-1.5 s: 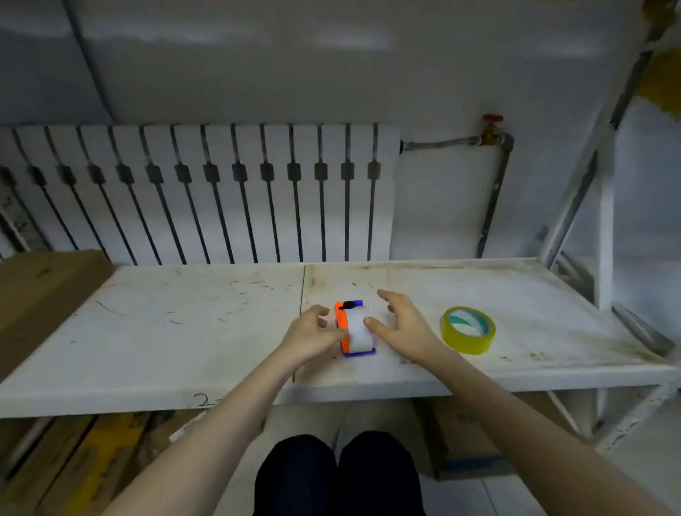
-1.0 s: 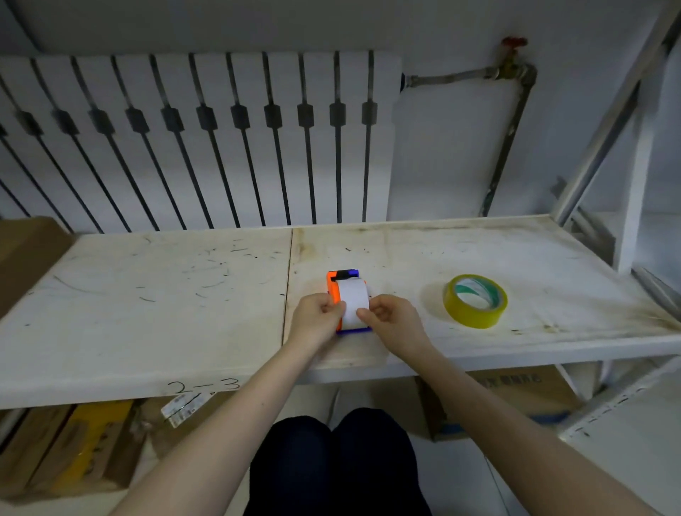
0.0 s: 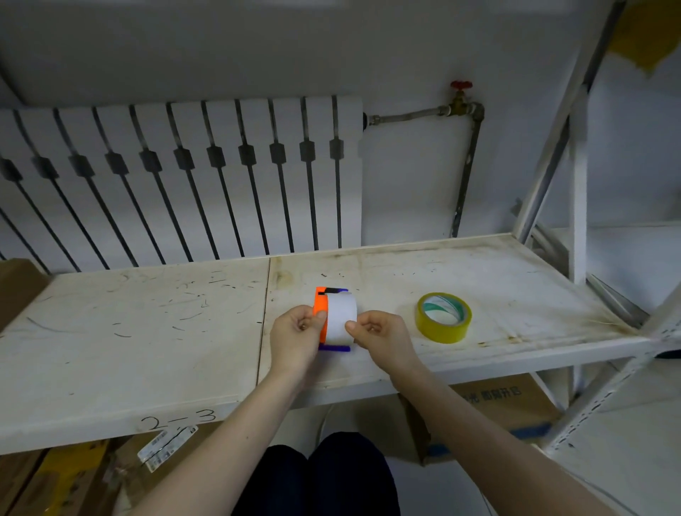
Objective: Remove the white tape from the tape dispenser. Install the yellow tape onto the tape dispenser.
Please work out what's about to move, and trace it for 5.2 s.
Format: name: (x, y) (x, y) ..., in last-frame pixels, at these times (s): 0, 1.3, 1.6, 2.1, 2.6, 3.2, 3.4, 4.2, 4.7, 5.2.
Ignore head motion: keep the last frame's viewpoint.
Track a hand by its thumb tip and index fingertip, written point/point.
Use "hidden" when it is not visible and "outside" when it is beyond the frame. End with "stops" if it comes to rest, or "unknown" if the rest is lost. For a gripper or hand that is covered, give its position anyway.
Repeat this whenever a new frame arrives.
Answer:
orange and blue tape dispenser: (323, 315) (343, 326) (345, 327) (338, 328) (318, 317) (307, 300) (309, 304) (311, 305) (329, 316) (326, 313)
white tape roll: (340, 318) (510, 303) stops
yellow tape roll: (443, 317) (443, 317) (443, 317) (435, 317) (384, 304) (346, 303) (347, 309) (356, 313) stops
left hand: (321, 309)/(324, 326) (335, 326)/(331, 324) (336, 322)/(331, 324) (322, 334)/(327, 335) (309, 332)/(308, 338) (302, 320)/(303, 321) (305, 323)/(304, 326) (321, 335)/(310, 344) (320, 331)/(309, 339) (329, 320)/(321, 336)
right hand: (346, 322)/(349, 329) (523, 313)/(517, 310) (490, 309)/(489, 289) (435, 328)/(428, 318) (395, 306)/(390, 307) (351, 306)/(340, 302) (351, 310)/(342, 309) (365, 308)/(353, 309) (372, 308)/(363, 316) (362, 311)/(357, 303)

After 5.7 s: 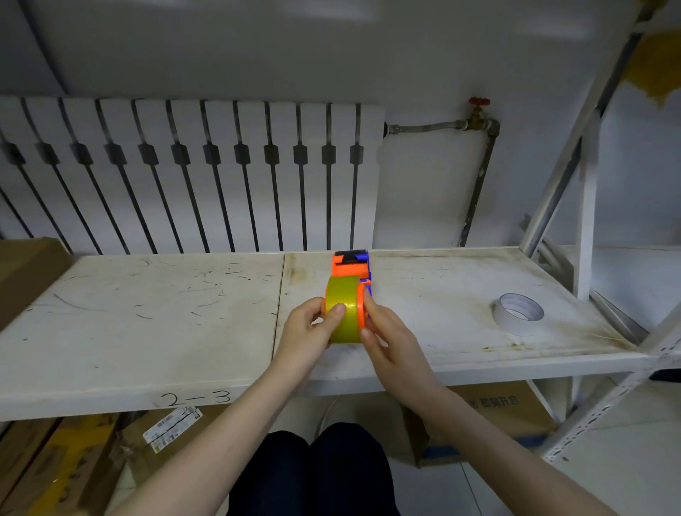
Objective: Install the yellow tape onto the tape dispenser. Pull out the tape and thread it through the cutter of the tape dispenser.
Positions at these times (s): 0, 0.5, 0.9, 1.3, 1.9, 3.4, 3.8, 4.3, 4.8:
orange and blue tape dispenser: (352, 285) (355, 293) (346, 313) (352, 325) (353, 329) (364, 361) (361, 362) (357, 367) (351, 370)
yellow tape roll: (343, 310) (352, 321) (356, 341) (360, 353) (356, 354) (349, 344) (342, 351) (341, 349) (339, 339)
left hand: (344, 302)/(348, 316) (345, 348)/(356, 325) (343, 365)/(343, 356) (349, 381)/(348, 365) (349, 377)/(349, 361) (366, 353)/(345, 318) (349, 362)/(336, 318) (347, 364)/(339, 326) (360, 346)/(348, 338)
right hand: (360, 324)/(359, 288) (348, 321)/(361, 284) (347, 338)/(345, 308) (364, 315)/(361, 323) (369, 318)/(372, 330) (365, 285)/(360, 295) (360, 299)/(372, 293) (359, 330)/(366, 344) (351, 302)/(354, 305)

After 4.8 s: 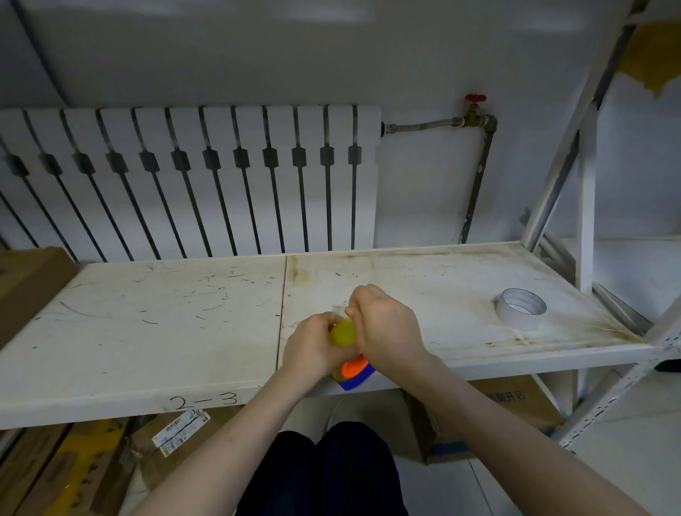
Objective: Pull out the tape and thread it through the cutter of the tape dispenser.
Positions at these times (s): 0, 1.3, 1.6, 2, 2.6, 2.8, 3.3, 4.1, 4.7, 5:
orange and blue tape dispenser: (355, 369) (349, 351) (353, 356) (354, 356) (356, 361) (351, 360) (347, 358) (352, 355) (380, 358) (379, 358)
yellow tape roll: (343, 338) (329, 344) (335, 347) (338, 349) (335, 352) (331, 351) (324, 349) (333, 346) (320, 335) (320, 334)
left hand: (364, 345)/(351, 337) (331, 350)/(319, 318) (365, 342)/(337, 309) (355, 341)/(342, 320) (361, 355)/(344, 323) (360, 352)/(342, 307) (350, 352)/(334, 324) (344, 340)/(336, 319) (374, 346)/(367, 351) (374, 353)/(370, 356)
right hand: (353, 301)/(356, 304) (394, 316)/(391, 327) (390, 310)/(388, 320) (380, 297)/(376, 306) (389, 279)/(384, 286) (401, 291)/(395, 298) (399, 313)/(391, 322) (400, 332)/(406, 344) (410, 338)/(412, 355) (414, 338)/(416, 357)

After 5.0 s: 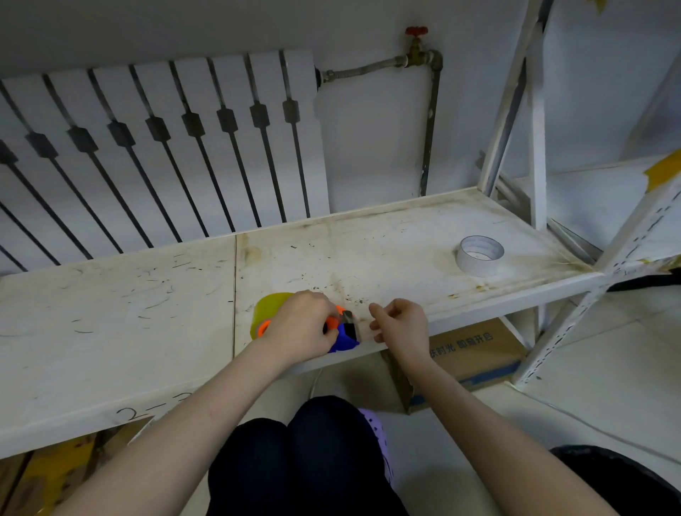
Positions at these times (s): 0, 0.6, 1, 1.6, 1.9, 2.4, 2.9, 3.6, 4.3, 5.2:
yellow tape roll: (271, 316) (270, 317) (275, 312) (275, 309) (276, 308) (276, 309) (276, 309) (284, 313) stops
left hand: (332, 327)/(330, 330) (352, 341)/(331, 325) (346, 330)/(345, 291) (334, 330)/(342, 329) (346, 347)/(333, 336) (350, 344)/(335, 331) (335, 343)/(335, 316) (360, 336)/(343, 311) stops
right hand: (373, 304)/(378, 322) (376, 304)/(384, 323) (372, 306)/(381, 321) (380, 323)/(384, 329) (374, 330)/(383, 340) (374, 332)/(379, 343) (381, 316)/(381, 330) (380, 315)/(383, 328) (376, 309)/(384, 324) (381, 318)/(388, 334)

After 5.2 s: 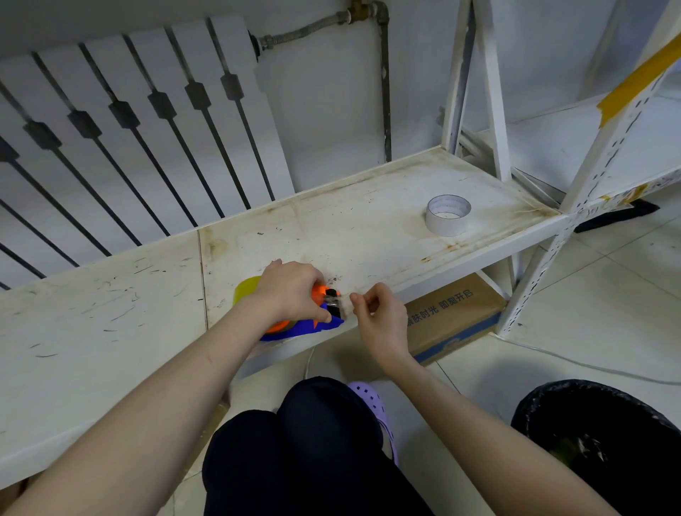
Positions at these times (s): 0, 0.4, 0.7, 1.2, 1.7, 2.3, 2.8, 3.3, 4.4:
orange and blue tape dispenser: (309, 320) (307, 320) (304, 318) (310, 316) (308, 317) (300, 316) (299, 315) (300, 315) (319, 310)
yellow tape roll: (253, 298) (253, 297) (256, 298) (256, 294) (258, 297) (259, 303) (260, 302) (267, 315) (252, 295)
left hand: (332, 312)/(316, 295) (335, 314)/(315, 293) (337, 294)/(339, 279) (322, 285)/(329, 286) (323, 287)/(322, 292) (322, 286)/(321, 289) (319, 284)/(321, 287) (314, 274)/(320, 270) (304, 324)/(304, 328)
right hand: (354, 292)/(363, 307) (357, 297)/(360, 314) (358, 301)/(359, 310) (357, 304)/(357, 308) (359, 308)/(356, 314) (364, 297)/(378, 297) (345, 299)/(335, 290) (341, 295)/(335, 295) (371, 315)/(363, 325)

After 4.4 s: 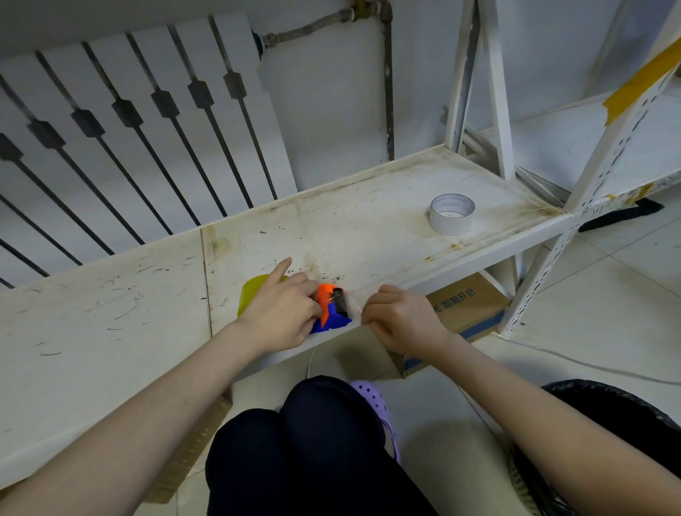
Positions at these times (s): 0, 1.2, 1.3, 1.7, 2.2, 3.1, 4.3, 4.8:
orange and blue tape dispenser: (322, 310) (333, 297) (332, 294) (326, 282) (320, 278) (319, 286) (312, 295) (315, 295)
yellow tape roll: (255, 295) (256, 297) (256, 295) (251, 293) (244, 295) hidden (245, 285) (247, 285)
left hand: (308, 324)/(307, 328) (344, 317)/(337, 278) (344, 314)/(338, 275) (342, 303)/(329, 265) (337, 298)/(319, 264) (345, 289)/(323, 251) (297, 289)/(298, 295) (301, 282)/(305, 287)
right hand: (374, 314)/(367, 324) (365, 280)/(367, 292) (368, 275)/(369, 289) (363, 257)/(367, 268) (356, 246)/(360, 258) (361, 234)/(365, 241) (356, 270)/(358, 280) (354, 271)/(358, 280)

